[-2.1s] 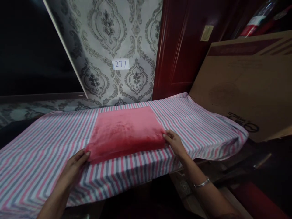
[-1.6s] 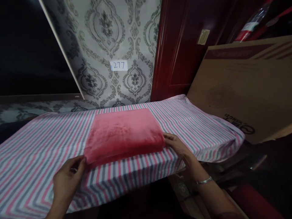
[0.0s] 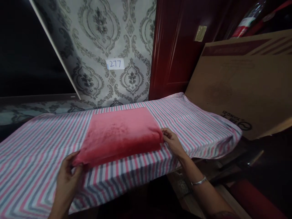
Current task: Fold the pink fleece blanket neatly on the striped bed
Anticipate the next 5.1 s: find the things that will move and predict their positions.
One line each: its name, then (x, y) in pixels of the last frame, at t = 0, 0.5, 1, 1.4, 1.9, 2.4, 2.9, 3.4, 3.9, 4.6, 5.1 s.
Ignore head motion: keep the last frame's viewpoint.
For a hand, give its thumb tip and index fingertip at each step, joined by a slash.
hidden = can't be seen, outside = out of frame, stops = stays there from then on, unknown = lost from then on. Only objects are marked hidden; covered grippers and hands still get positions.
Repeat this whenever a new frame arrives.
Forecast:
left hand: (86, 162)/(78, 155) (81, 144)/(82, 145) unknown
right hand: (160, 135)/(159, 133) (156, 131)/(153, 128) (141, 115)/(140, 112) (140, 111)/(141, 110) unknown

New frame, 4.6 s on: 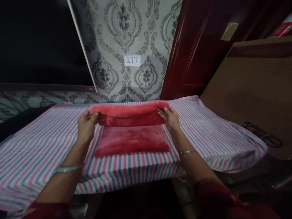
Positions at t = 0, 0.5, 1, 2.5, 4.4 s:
left hand: (103, 111)/(106, 114) (109, 124)/(109, 117) (104, 137)/(102, 139) (107, 136)/(102, 137) (112, 118)/(109, 119)
right hand: (162, 108)/(163, 106) (159, 117)/(157, 113) (161, 133)/(160, 133) (156, 130)/(154, 130) (152, 118)/(152, 117)

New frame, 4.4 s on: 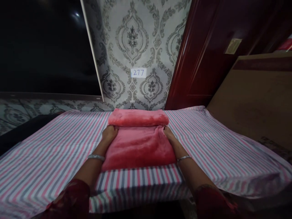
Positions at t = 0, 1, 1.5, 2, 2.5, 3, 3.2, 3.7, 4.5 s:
left hand: (117, 127)/(114, 128) (116, 124)/(117, 124) (115, 123)/(114, 122) (116, 123)/(115, 122) (115, 124)/(114, 122) (113, 123)/(114, 122) (114, 123)/(114, 122) (111, 140)/(108, 137) (102, 165)/(102, 164)

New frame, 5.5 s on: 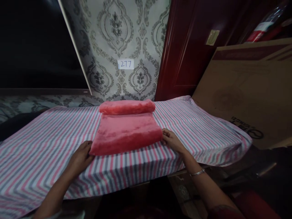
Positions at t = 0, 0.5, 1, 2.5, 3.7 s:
left hand: (94, 152)/(97, 148) (89, 153)/(92, 150) unknown
right hand: (159, 137)/(159, 137) (161, 141)/(162, 143) (160, 140)/(159, 142) (157, 131)/(155, 126) unknown

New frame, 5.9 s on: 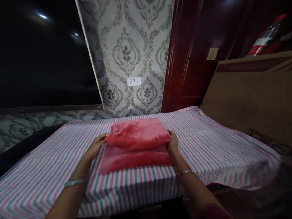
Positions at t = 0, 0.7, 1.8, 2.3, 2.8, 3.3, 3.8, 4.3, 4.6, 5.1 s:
left hand: (110, 138)/(111, 137) (115, 139)/(115, 136) (114, 138)/(114, 133) (112, 149)/(110, 136) (109, 154)/(108, 141) (106, 151)/(106, 145) (133, 127)/(130, 120) (131, 133)/(127, 126) stops
right hand: (173, 131)/(166, 130) (165, 134)/(165, 137) (161, 140)/(160, 137) (165, 146)/(164, 137) unknown

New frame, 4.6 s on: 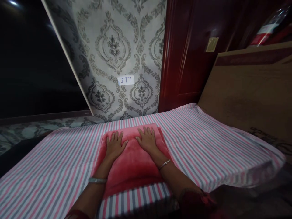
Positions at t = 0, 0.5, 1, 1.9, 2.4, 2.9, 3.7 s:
left hand: (126, 141)/(121, 133) (124, 140)/(121, 132) (142, 143)/(142, 136) (159, 146)/(166, 147) (152, 146)/(157, 143) (151, 141)/(154, 139) (156, 144)/(162, 140)
right hand: (136, 137)/(139, 129) (141, 140)/(141, 132) (167, 154)/(165, 144) (170, 145)/(164, 142) (161, 129)/(157, 126) unknown

